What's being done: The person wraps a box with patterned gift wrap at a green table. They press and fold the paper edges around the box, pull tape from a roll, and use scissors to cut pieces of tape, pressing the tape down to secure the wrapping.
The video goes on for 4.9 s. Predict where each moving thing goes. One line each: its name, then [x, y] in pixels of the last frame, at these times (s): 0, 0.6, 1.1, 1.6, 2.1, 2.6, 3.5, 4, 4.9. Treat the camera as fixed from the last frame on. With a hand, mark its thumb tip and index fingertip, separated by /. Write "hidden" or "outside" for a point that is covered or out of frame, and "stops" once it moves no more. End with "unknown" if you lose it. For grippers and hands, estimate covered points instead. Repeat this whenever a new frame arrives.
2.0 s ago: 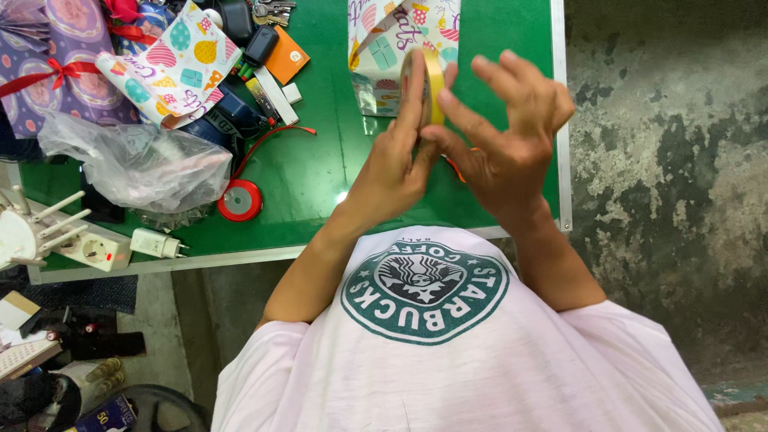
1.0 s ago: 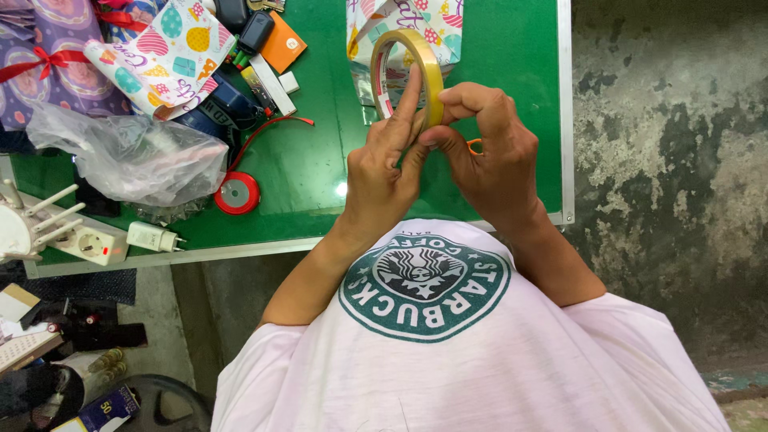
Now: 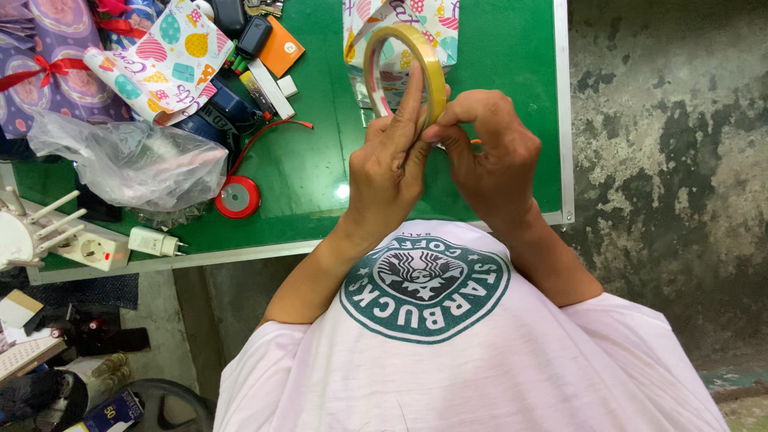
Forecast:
roll of clear yellowish tape: [404, 77] [404, 79] [423, 99] [428, 141] [428, 147] [445, 123] [437, 116] [434, 121] [421, 167]
orange-handled scissors: [456, 145] [456, 145] [456, 145] [456, 145] [456, 145] [462, 157] [516, 92] [510, 95] [460, 145]
left hand: [437, 132]/[413, 73] [438, 137]/[429, 72] [442, 144]/[424, 67] [442, 141]/[447, 95] [438, 142]/[444, 105] [445, 133]/[448, 73] [442, 119]/[446, 64] [440, 131]/[441, 61] [426, 178]/[448, 121]
right hand: [427, 120]/[450, 112] [456, 100]/[466, 101] [459, 101]/[470, 98] [458, 95]/[468, 91] [487, 95]/[491, 99] [464, 163]/[469, 151] [540, 153]/[559, 66] [559, 119]/[574, 84] [453, 126]/[452, 112]

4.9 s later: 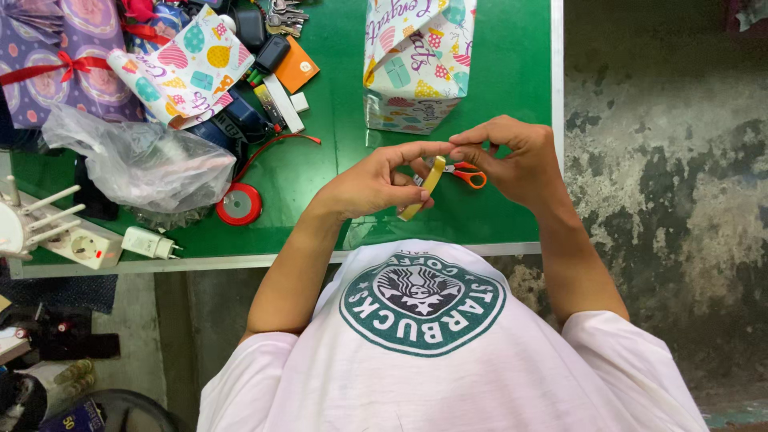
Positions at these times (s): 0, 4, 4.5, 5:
roll of clear yellowish tape: [421, 188] [344, 21] [347, 14] [375, 96]
left hand: [425, 199]/[450, 147] [417, 12]/outside outside [388, 138]/[371, 80]

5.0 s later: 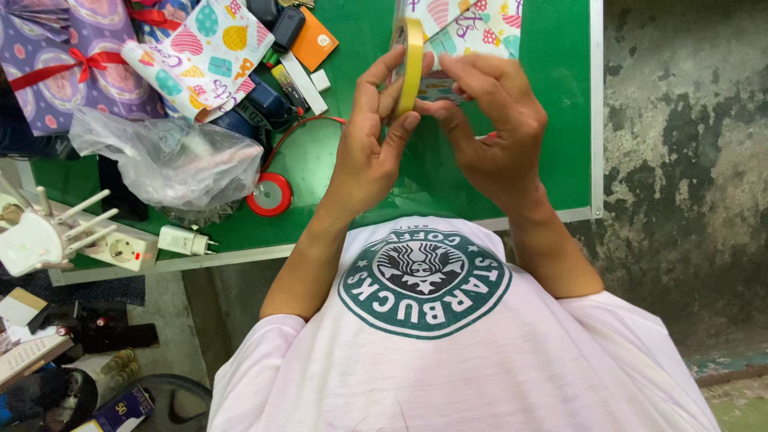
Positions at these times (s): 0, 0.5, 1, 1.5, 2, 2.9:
roll of clear yellowish tape: [406, 68] [408, 77] [403, 76] [400, 76] [387, 91] [421, 167]
left hand: [421, 113]/[400, 51] [430, 126]/[403, 55] [433, 123]/[404, 60] [432, 123]/[402, 59] [420, 137]/[408, 76] [434, 157]/[440, 127]
right hand: [431, 107]/[448, 66] [420, 120]/[429, 93] [424, 110]/[440, 103] [427, 111]/[444, 105] [437, 111]/[447, 107] [448, 115]/[457, 111]

